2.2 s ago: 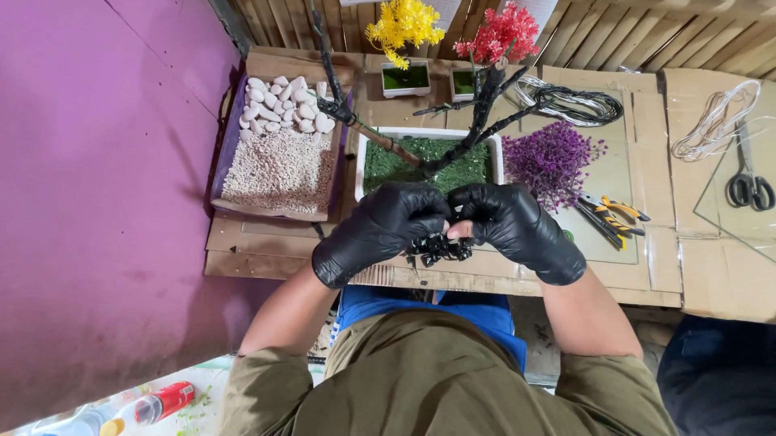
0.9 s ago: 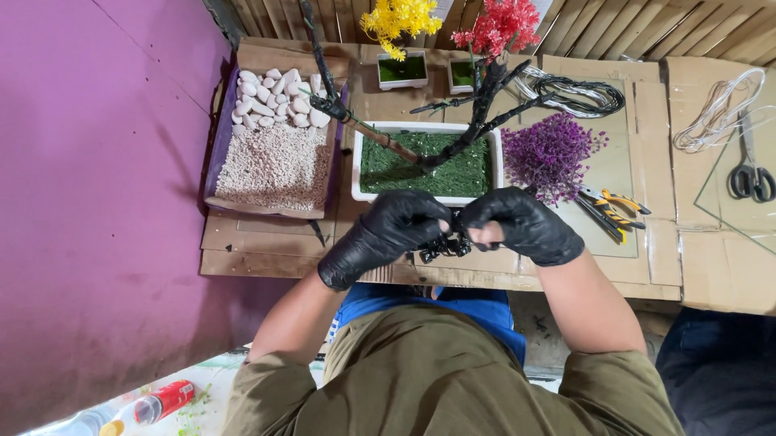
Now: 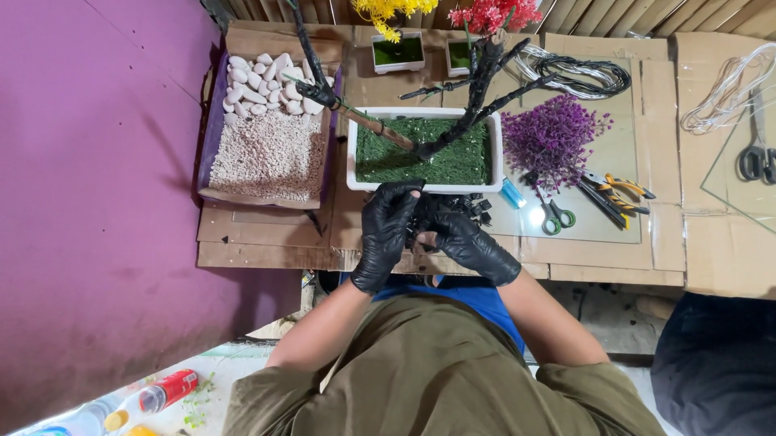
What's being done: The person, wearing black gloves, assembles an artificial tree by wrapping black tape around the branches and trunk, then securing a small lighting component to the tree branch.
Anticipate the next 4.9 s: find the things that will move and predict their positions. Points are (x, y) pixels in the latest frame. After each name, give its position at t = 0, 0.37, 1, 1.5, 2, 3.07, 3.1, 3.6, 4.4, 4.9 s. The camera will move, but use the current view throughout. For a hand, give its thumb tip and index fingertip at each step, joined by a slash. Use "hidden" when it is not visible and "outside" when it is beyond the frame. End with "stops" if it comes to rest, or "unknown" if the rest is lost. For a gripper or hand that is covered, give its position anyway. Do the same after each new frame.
black tape strip: (418, 218) (393, 218) (427, 217) (413, 217) (432, 217) (354, 171) (351, 171) (334, 127) (347, 104) (343, 96)
left hand: (420, 190)/(418, 183) (368, 214)/(355, 196) (405, 211)/(401, 199) (369, 202)/(374, 198) (434, 219)/(431, 209) (337, 165)/(336, 157) (336, 164)/(334, 156) (313, 133)/(307, 126) (340, 115)/(324, 104) (340, 104)/(323, 89)
right hand: (412, 231)/(414, 233) (424, 222)/(425, 221) (448, 223)/(446, 220) (455, 220)/(455, 221) (430, 219)/(436, 204) (368, 170)/(364, 168) (365, 170)/(361, 167) (353, 125)/(352, 124) (360, 89)/(368, 88) (348, 65)/(348, 68)

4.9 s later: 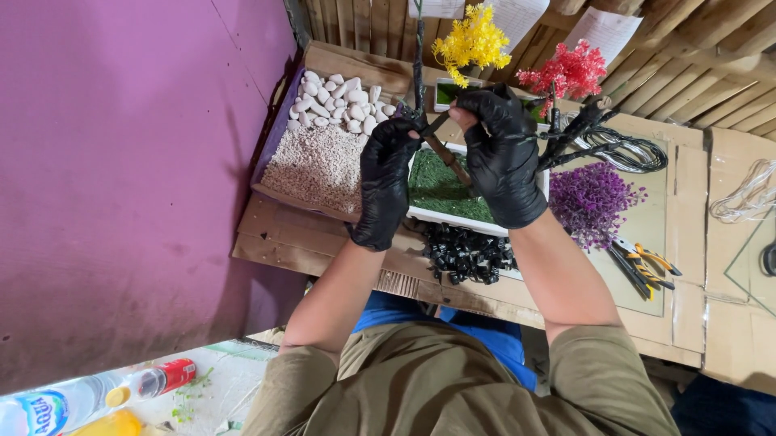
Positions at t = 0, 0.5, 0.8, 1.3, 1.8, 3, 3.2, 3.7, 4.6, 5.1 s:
black tape strip: (434, 125) (433, 118) (438, 118) (437, 111) (438, 116) (440, 127) (435, 146) (417, 143) (423, 148) (439, 132)
left hand: (422, 131)/(411, 116) (424, 126)/(418, 115) (426, 123)/(420, 110) (425, 121)/(421, 110) (424, 124)/(419, 109) (429, 129)/(428, 123) stops
right hand: (455, 100)/(453, 102) (436, 91)/(439, 89) (451, 88)/(450, 92) (442, 80)/(442, 81) (448, 92)/(448, 98) (454, 89)/(446, 83) (451, 167)/(453, 155) (397, 150)/(400, 138) (413, 172)/(403, 161) (466, 130)/(459, 122)

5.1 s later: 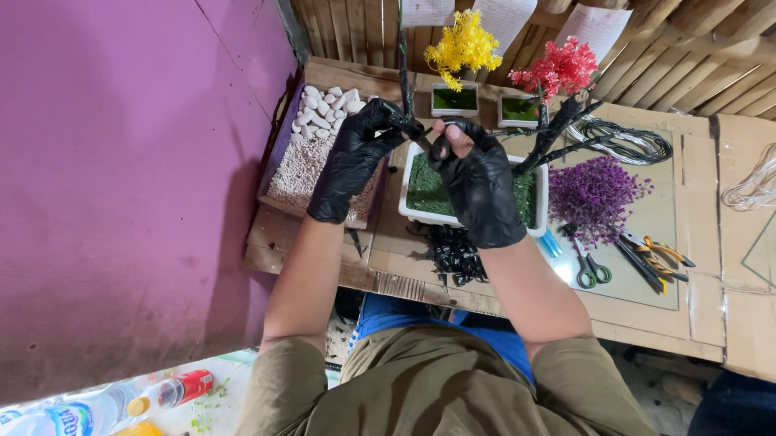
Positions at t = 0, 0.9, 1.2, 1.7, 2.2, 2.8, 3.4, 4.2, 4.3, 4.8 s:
black tape strip: (424, 133) (418, 121) (420, 120) (427, 113) (428, 123) (419, 141) (405, 144) (416, 135) (416, 134) (419, 127)
left hand: (416, 132)/(414, 121) (415, 130)/(411, 120) (417, 122)/(414, 109) (416, 118)/(407, 103) (403, 117)/(407, 112) (417, 146)/(410, 138) (403, 163)/(400, 161) (411, 138)/(409, 128) stops
right hand: (449, 129)/(442, 122) (435, 101)/(436, 105) (452, 107)/(450, 108) (456, 105)/(444, 101) (460, 108)/(449, 99) (438, 164)/(429, 158) (400, 144)/(394, 141) (443, 136)/(432, 133) (444, 135)/(434, 131) (440, 126)/(426, 126)

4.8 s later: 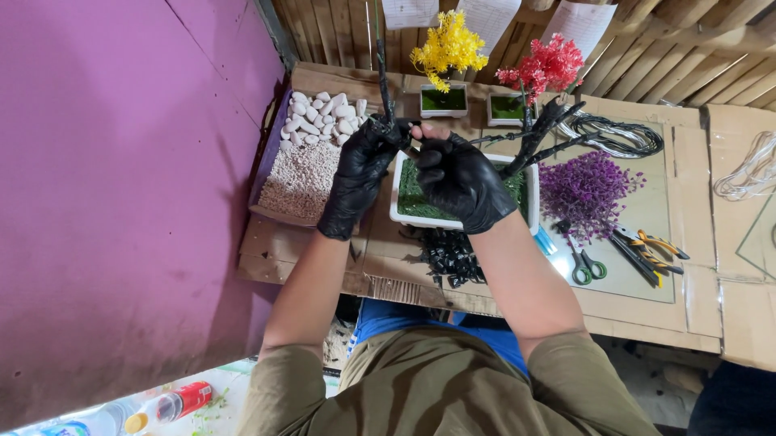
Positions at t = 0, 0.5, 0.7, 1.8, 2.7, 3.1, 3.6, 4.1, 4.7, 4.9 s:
left hand: (402, 141)/(401, 132) (397, 121)/(402, 87) (401, 125)/(410, 92) (407, 127)/(402, 116) (401, 133)/(401, 127) (394, 137)/(398, 133) (378, 125)/(382, 118) (411, 140)/(408, 130) (419, 138)/(415, 128) (417, 137)/(412, 125)
right hand: (427, 128)/(413, 128) (425, 127)/(453, 141) (424, 124)/(451, 136) (428, 171)/(415, 168) (391, 147)/(390, 134) (394, 140)/(389, 129) (395, 130)/(390, 126) (404, 141)/(400, 142) (489, 267)/(485, 275) (534, 239)/(539, 228)

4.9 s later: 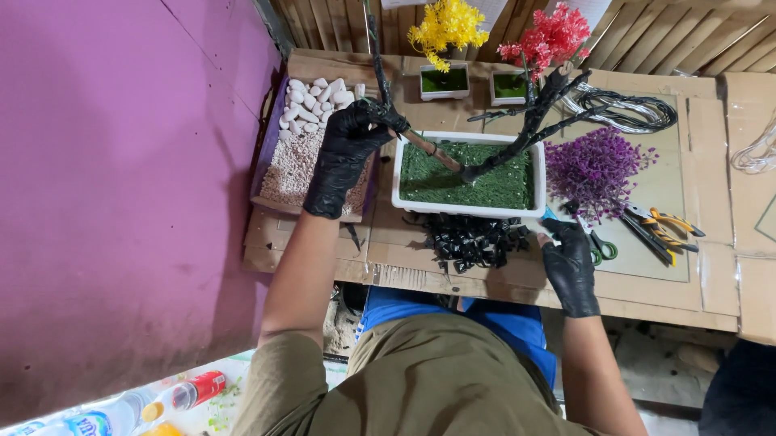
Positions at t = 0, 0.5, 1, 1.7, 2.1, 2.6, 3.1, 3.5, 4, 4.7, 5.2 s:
blue lighter: (549, 217) (540, 218) (496, 211) (392, 177) (399, 170) (394, 170) (379, 171) (379, 173) (406, 197) (448, 225) (474, 250)
left hand: (411, 128)/(404, 116) (401, 132)/(395, 122) (403, 134)/(399, 127) (404, 136)/(399, 129) (404, 137)/(400, 132) (404, 137)/(398, 132) (405, 136)/(397, 131) (408, 136)/(401, 129) (403, 139)/(399, 130) (401, 136)/(390, 127) (396, 126)/(389, 117)
right hand: (538, 228)/(543, 216) (538, 227)/(551, 206) (495, 218)/(506, 200) (400, 171)/(409, 168) (400, 166)/(413, 154) (407, 167)/(425, 155) (398, 165)/(428, 160) (399, 165)/(426, 156) (415, 184)/(437, 171) (445, 211)/(462, 197) (461, 229)/(475, 218)

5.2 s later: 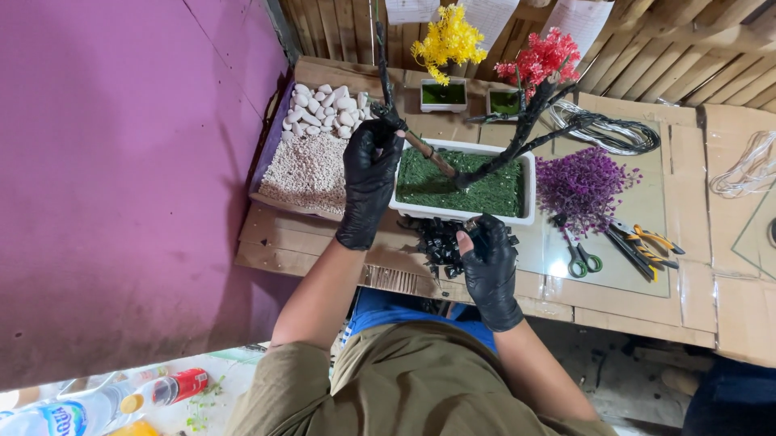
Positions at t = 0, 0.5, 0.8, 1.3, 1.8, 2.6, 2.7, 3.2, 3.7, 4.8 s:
black tape strip: (398, 126) (396, 127) (396, 127) (395, 140) (404, 146) (412, 144) (413, 143) (410, 136) (405, 132) (403, 142)
blue lighter: (475, 233) (529, 259) (553, 265) (456, 142) (452, 132) (448, 149) (444, 149) (440, 123) (424, 111) (432, 204)
left hand: (403, 129)/(396, 121) (376, 163)/(382, 151) (361, 202)/(366, 192) (391, 147)/(389, 137) (396, 149)/(389, 140) (401, 152)/(393, 140) (401, 151)/(393, 139) (394, 140)/(392, 130) (399, 130)/(394, 121) (401, 136)/(398, 132)
right hand: (457, 233)/(472, 223) (515, 256)/(532, 245) (533, 260)/(557, 250) (426, 147)/(423, 127) (406, 139)/(411, 135) (426, 142)/(426, 135) (429, 132)/(423, 131) (410, 119)/(411, 117) (385, 127)/(393, 135) (402, 188)/(399, 184)

